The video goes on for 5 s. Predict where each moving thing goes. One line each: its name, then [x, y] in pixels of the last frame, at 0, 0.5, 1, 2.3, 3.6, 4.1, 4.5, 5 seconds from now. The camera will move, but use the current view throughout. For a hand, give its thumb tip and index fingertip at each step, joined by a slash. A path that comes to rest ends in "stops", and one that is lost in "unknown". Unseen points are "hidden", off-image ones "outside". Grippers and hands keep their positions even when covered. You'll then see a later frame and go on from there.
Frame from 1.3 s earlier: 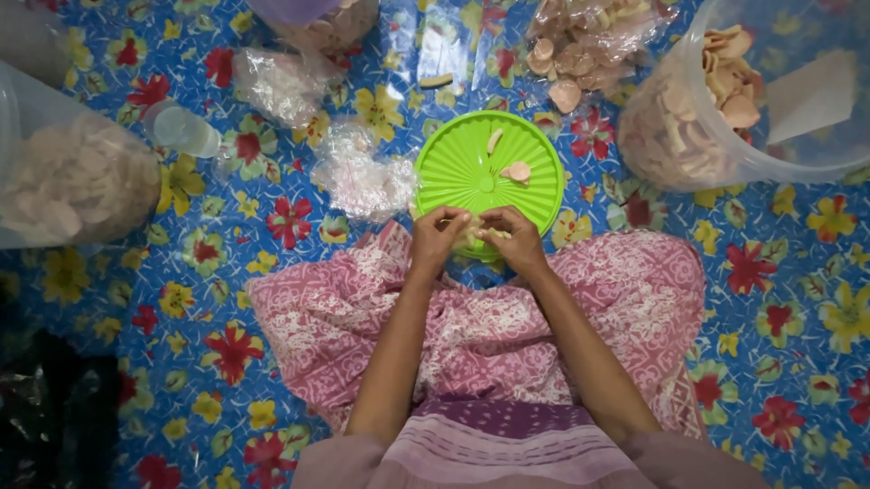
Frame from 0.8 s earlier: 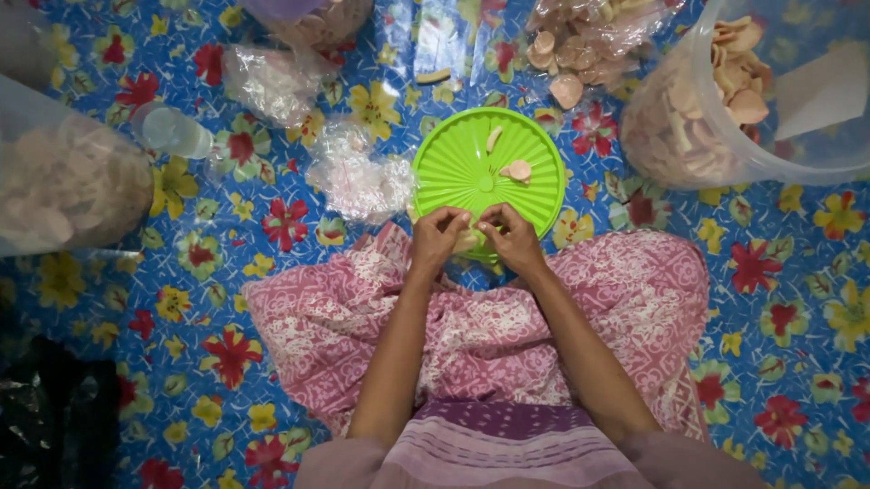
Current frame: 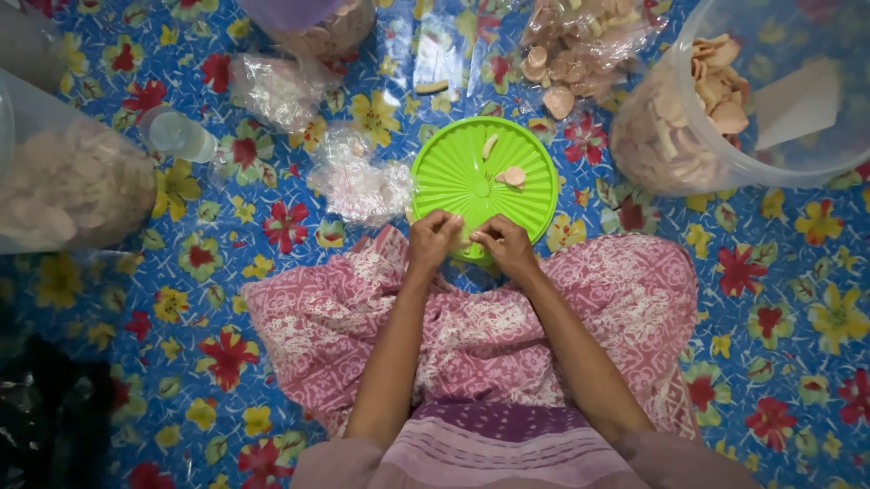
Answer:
small clear bag filled with crackers: [468, 244] [463, 232] [617, 33] hidden hidden hidden hidden hidden
small empty clear plastic bag: hidden hidden hidden [357, 183] [398, 202] [467, 226] [473, 226] [476, 229]
left hand: [459, 220]/[458, 223] [434, 204]/[437, 196] [447, 218]/[444, 203] [359, 187]/[356, 182] [408, 202]/[383, 185] [457, 226]/[443, 193] [458, 224]/[448, 225] [462, 223]/[458, 222]
right hand: [471, 238]/[477, 236] [482, 226]/[483, 213] [601, 82]/[615, 64] [494, 218]/[494, 209] [504, 206]/[499, 207] [495, 216]/[494, 217] stops

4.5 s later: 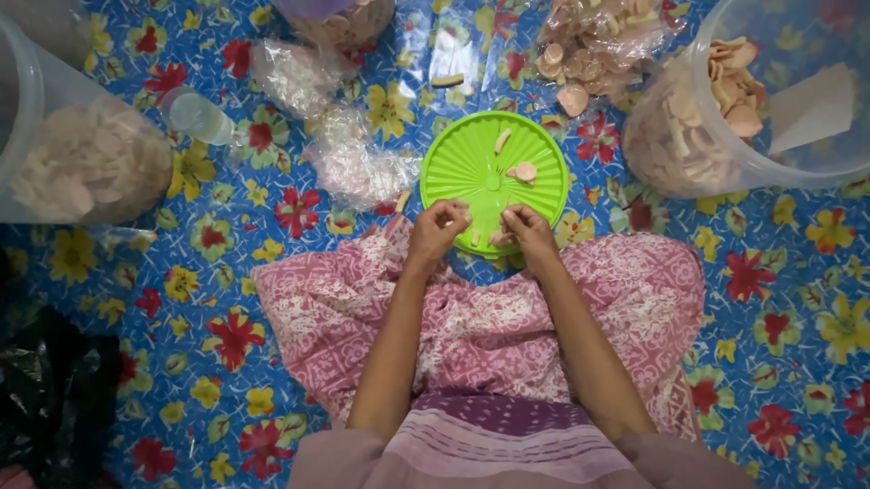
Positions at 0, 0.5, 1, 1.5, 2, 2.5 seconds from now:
left hand: [469, 219]/[458, 220] [473, 219]/[468, 218] [459, 216]/[461, 210] [450, 219]/[446, 205] [481, 227]/[480, 219] [469, 224]/[471, 223]
right hand: [506, 213]/[504, 214] [508, 211]/[505, 214] [510, 209]/[507, 211] [498, 217]/[499, 215] [492, 225]/[494, 221] [487, 231]/[489, 229]

